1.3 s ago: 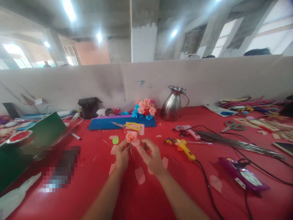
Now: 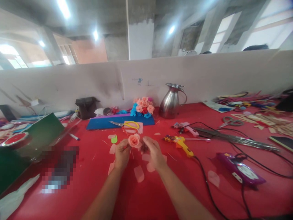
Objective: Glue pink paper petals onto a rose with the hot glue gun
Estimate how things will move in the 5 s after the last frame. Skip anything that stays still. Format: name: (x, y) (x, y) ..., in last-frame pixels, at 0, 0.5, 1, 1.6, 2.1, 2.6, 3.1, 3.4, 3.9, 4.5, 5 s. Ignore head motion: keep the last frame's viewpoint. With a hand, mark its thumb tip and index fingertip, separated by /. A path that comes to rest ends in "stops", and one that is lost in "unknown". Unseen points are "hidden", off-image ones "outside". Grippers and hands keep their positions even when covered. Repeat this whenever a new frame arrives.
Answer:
pink paper rose: (134, 141) (134, 140) (134, 138) (135, 135) (139, 133) (133, 135) (131, 138) (131, 143) (137, 144) (136, 138) (132, 135)
right hand: (144, 138)/(141, 146) (140, 143)/(140, 144) (145, 138)/(143, 142) (137, 141)/(137, 139) (138, 139)/(137, 141) (136, 142)/(134, 143) (137, 144)/(133, 141) (139, 146)/(132, 143) (139, 145)/(133, 143) (142, 144)/(139, 143) (146, 139)/(143, 139)

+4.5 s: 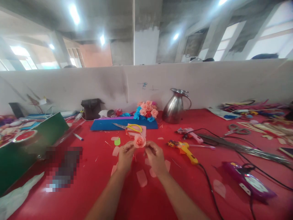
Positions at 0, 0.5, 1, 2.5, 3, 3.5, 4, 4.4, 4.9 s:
pink paper rose: (140, 141) (136, 138) (132, 134) (134, 136) (137, 137) (133, 137) (138, 141) stops
yellow hot glue gun: (185, 148) (185, 148) (185, 148) (185, 148) (185, 148) (185, 148) (183, 149) (176, 143) (176, 143)
pink paper petal: (147, 162) (147, 162) (147, 162) (143, 146) (144, 145) (142, 147) (142, 154) (141, 157) (141, 158)
left hand: (139, 145)/(141, 142) (137, 143)/(136, 144) (134, 142)/(132, 144) (136, 144)/(134, 145) (141, 148)/(136, 145) (140, 147)/(135, 146) (140, 154)/(137, 151) (139, 156)/(137, 152) (138, 156)/(137, 153)
right hand: (146, 148)/(143, 147) (150, 143)/(147, 142) (154, 138)/(154, 143) (145, 147)/(144, 145) (144, 143)/(146, 144) (146, 144)/(146, 148) (186, 156)/(184, 154) (175, 149)/(175, 146) (172, 145)/(175, 142)

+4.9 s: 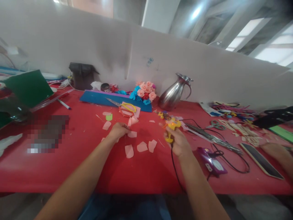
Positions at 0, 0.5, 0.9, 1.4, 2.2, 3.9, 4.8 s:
pink paper rose: (133, 121) (134, 122) (135, 123) (136, 124) (137, 125) (137, 120) (126, 110)
yellow hot glue gun: (172, 126) (154, 133) (152, 135) (151, 133) (151, 132) (169, 129) (169, 129)
pink paper petal: (132, 134) (132, 135) (131, 135) (131, 134) (131, 135) (141, 126) (142, 114)
left hand: (129, 132)/(129, 130) (130, 133)/(129, 130) (131, 133)/(129, 131) (130, 136)/(129, 131) (132, 136)/(130, 132) (138, 130)/(134, 126) (129, 117)/(126, 118)
right hand: (166, 128)/(168, 126) (152, 137)/(151, 137) (150, 139)/(148, 136) (149, 137)/(149, 137) (148, 135)/(148, 136) (141, 126)/(140, 128) (142, 113)/(139, 115)

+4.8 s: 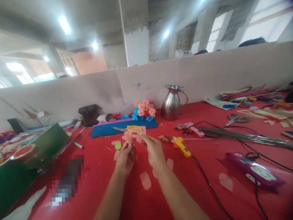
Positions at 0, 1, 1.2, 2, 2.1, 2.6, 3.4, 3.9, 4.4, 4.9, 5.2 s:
pink paper rose: (128, 136) (131, 136) (131, 136) (132, 137) (132, 137) (132, 137) (132, 135) (133, 140) (135, 137) (137, 138) (134, 139)
right hand: (142, 135)/(141, 138) (139, 137)/(137, 138) (138, 137)/(136, 137) (135, 143)/(135, 140) (134, 143)/(134, 141) (133, 144)/(134, 142) (137, 144)/(138, 141) (140, 143)/(138, 146) (137, 145)/(137, 146) stops

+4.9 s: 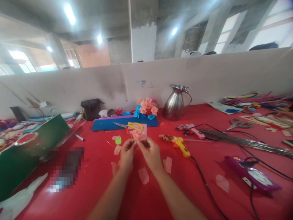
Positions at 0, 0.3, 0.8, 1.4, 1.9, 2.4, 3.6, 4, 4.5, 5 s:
pink paper rose: (139, 134) (136, 136) (132, 139) (135, 139) (134, 140) (130, 141) (134, 136) stops
right hand: (139, 141)/(139, 143) (138, 143)/(138, 142) (142, 141)/(139, 147) (146, 138)/(141, 141) (144, 139)/(139, 140) (139, 145)/(138, 141) (144, 140)/(142, 142) stops

